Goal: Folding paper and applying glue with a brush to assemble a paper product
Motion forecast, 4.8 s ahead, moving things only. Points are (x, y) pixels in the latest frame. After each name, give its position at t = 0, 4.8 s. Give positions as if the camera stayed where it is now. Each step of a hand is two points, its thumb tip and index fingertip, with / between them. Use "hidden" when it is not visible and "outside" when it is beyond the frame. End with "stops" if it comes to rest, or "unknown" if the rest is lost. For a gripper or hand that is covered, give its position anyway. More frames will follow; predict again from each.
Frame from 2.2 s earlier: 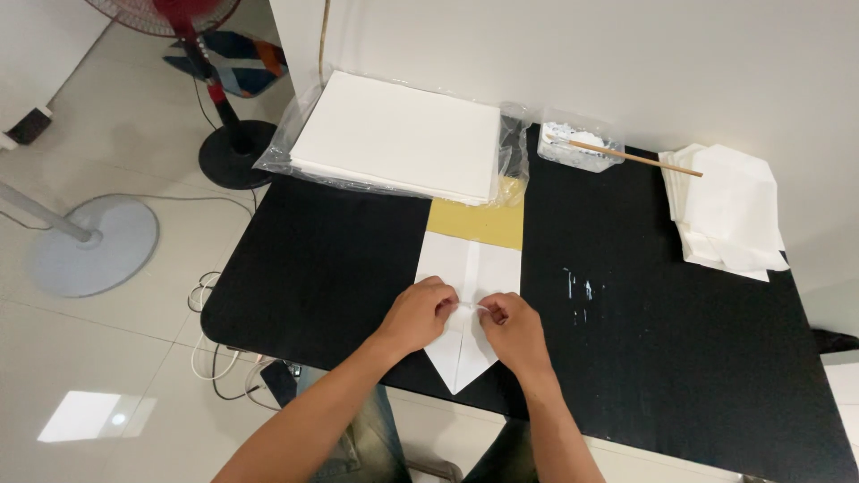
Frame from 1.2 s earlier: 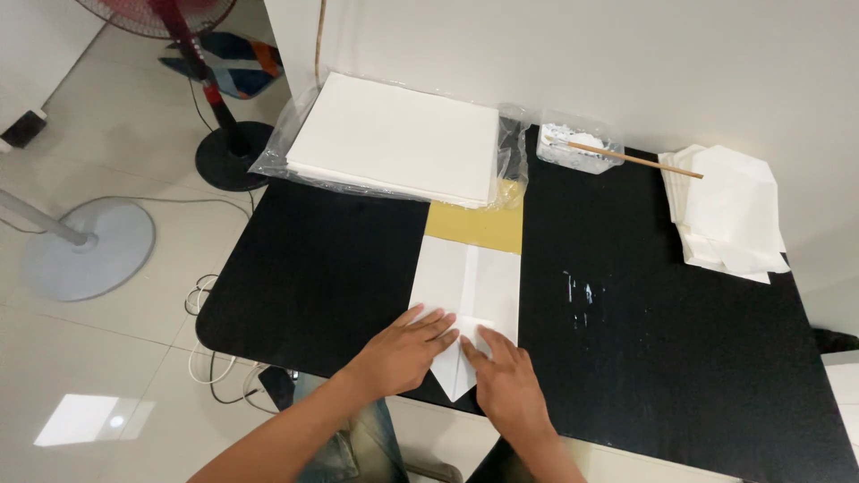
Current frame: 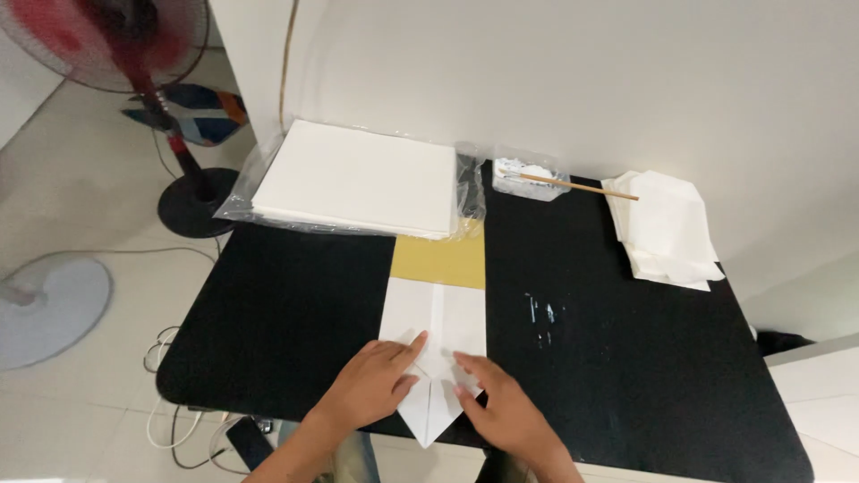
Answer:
folded white paper bag: (434, 356) (435, 310)
long wooden glue brush: (570, 185) (601, 168)
right hand: (461, 388)/(459, 353) (592, 176)/(594, 175)

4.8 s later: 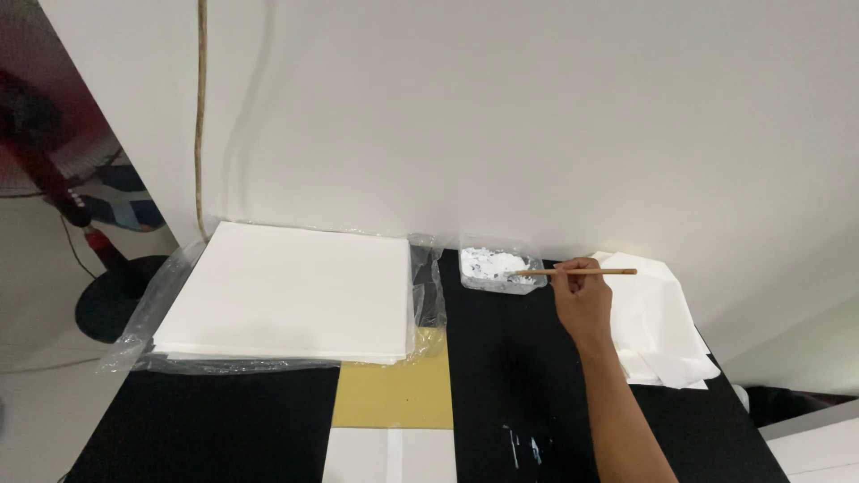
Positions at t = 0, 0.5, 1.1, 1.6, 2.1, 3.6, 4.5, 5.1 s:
folded white paper bag: (391, 459) (391, 459) (395, 479) outside outside stops
long wooden glue brush: (569, 272) (538, 253) (616, 292) outside outside outside outside outside
right hand: (560, 274)/(562, 273) (531, 252)/(535, 253) (626, 281)/(615, 288) (577, 477)/(591, 464) outside outside outside outside

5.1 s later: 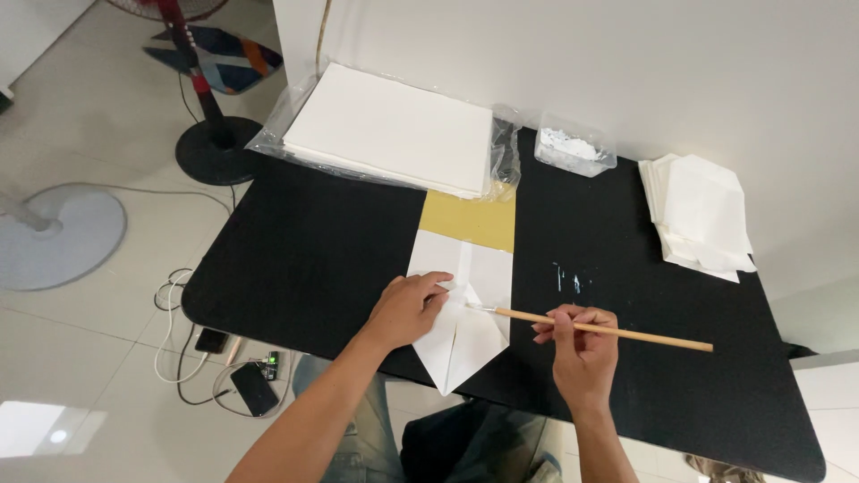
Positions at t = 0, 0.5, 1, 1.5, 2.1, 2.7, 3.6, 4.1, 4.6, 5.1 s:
long wooden glue brush: (588, 326) (584, 314) (585, 314) (594, 311) (617, 306) (642, 144) (635, 135) (641, 143) (680, 172) (624, 300)
left hand: (442, 295)/(451, 278) (442, 295)/(452, 279) (442, 297)/(452, 278) (459, 321)/(453, 273) (458, 321)/(450, 268) (456, 325)/(447, 274) (452, 331)/(443, 279) (456, 330)/(439, 282) (456, 322)/(446, 273) (460, 320)/(451, 270)
right hand: (564, 314)/(577, 320) (567, 304)/(578, 310) (574, 303)/(582, 311) (579, 296)/(588, 306) (606, 288)/(616, 296) (630, 133)/(633, 141) (629, 136)/(632, 129) (627, 139)/(641, 140) (674, 166)/(689, 167) (614, 293)/(628, 294)

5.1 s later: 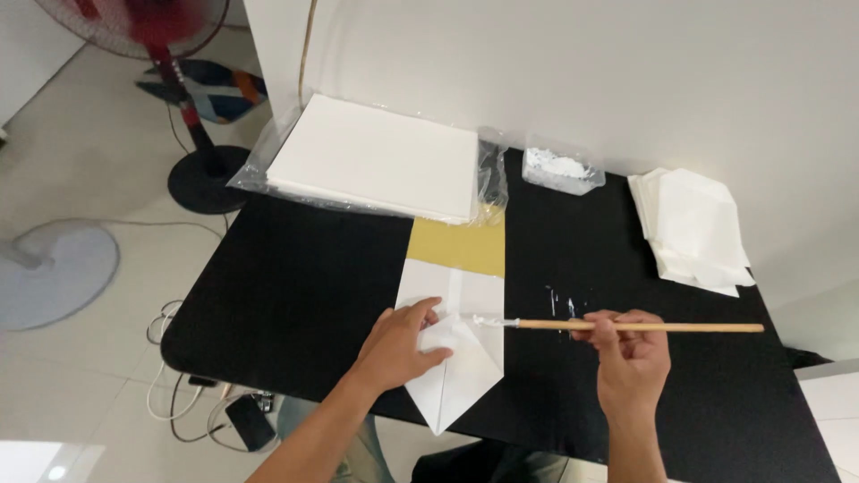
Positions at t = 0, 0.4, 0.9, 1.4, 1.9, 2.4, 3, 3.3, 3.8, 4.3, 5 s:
long wooden glue brush: (616, 326) (591, 355) (584, 350) (590, 354) (586, 365) (591, 359) (663, 223) (649, 178) (622, 164) (667, 157) (570, 369)
left hand: (450, 352)/(439, 300) (447, 355)/(443, 303) (448, 355)/(442, 303) (448, 355)/(441, 301) (449, 354)/(437, 297) (449, 354)/(436, 295) (450, 356)/(431, 292) (448, 357)/(430, 295) (446, 360)/(429, 297) (449, 355)/(432, 295) (434, 359)/(427, 290)
right hand: (606, 319)/(619, 320) (567, 348)/(582, 350) (560, 346)/(575, 345) (562, 349)/(578, 345) (557, 361)/(577, 360) (565, 355)/(587, 358) (644, 216)/(668, 221) (632, 171)/(652, 171) (611, 168)/(620, 167) (645, 152)/(666, 154) (544, 353)/(555, 350)

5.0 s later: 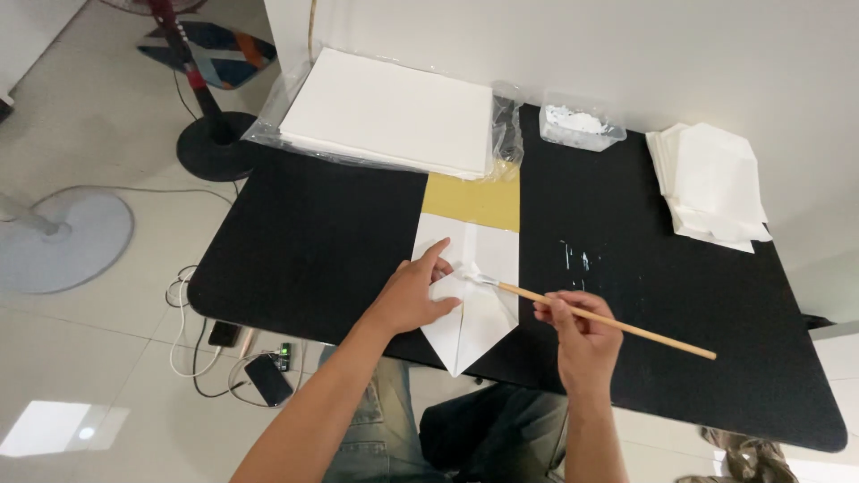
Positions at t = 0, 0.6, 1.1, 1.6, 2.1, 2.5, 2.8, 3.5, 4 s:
long wooden glue brush: (587, 314) (564, 316) (601, 320) (564, 346) (545, 334) (540, 331) (566, 342) (552, 337) (540, 334)
left hand: (452, 307)/(445, 241) (455, 306)/(434, 229) (460, 304)/(440, 231) (461, 305)/(443, 234) (462, 309)/(435, 227) (463, 310)/(427, 221) stops
right hand: (561, 299)/(572, 297) (522, 300)/(531, 302) (553, 298)/(560, 301) (522, 318)/(526, 312) (498, 309)/(505, 303) (490, 307)/(498, 300) (515, 313)/(529, 310) (504, 311)/(514, 303) (492, 310)/(502, 301)

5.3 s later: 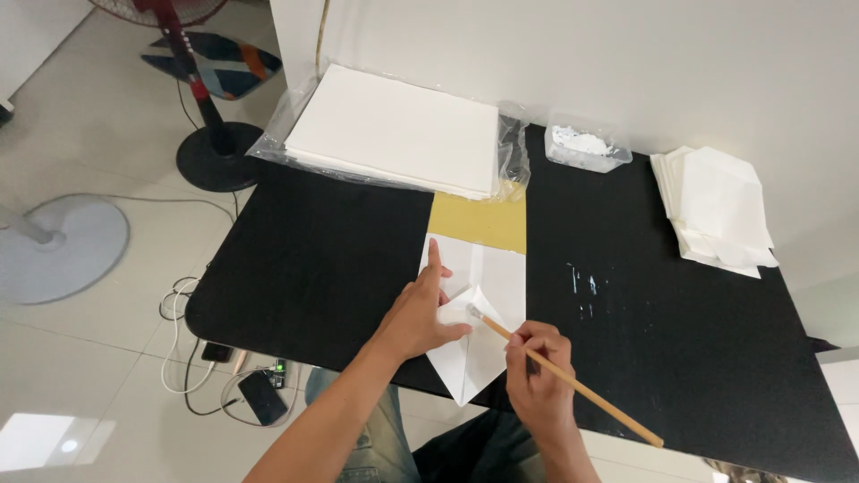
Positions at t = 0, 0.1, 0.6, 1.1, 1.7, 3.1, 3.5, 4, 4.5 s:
long wooden glue brush: (564, 376) (559, 372) (569, 376) (571, 376) (561, 370) (573, 318) (566, 316) (585, 310) (578, 321)
right hand: (518, 342)/(532, 347) (512, 341)/(525, 345) (525, 340)/(538, 348) (526, 338)/(539, 346) (519, 335)/(534, 342) (526, 296)/(532, 311) (522, 294)/(525, 309) (547, 286)/(552, 305) (532, 304)/(538, 313)

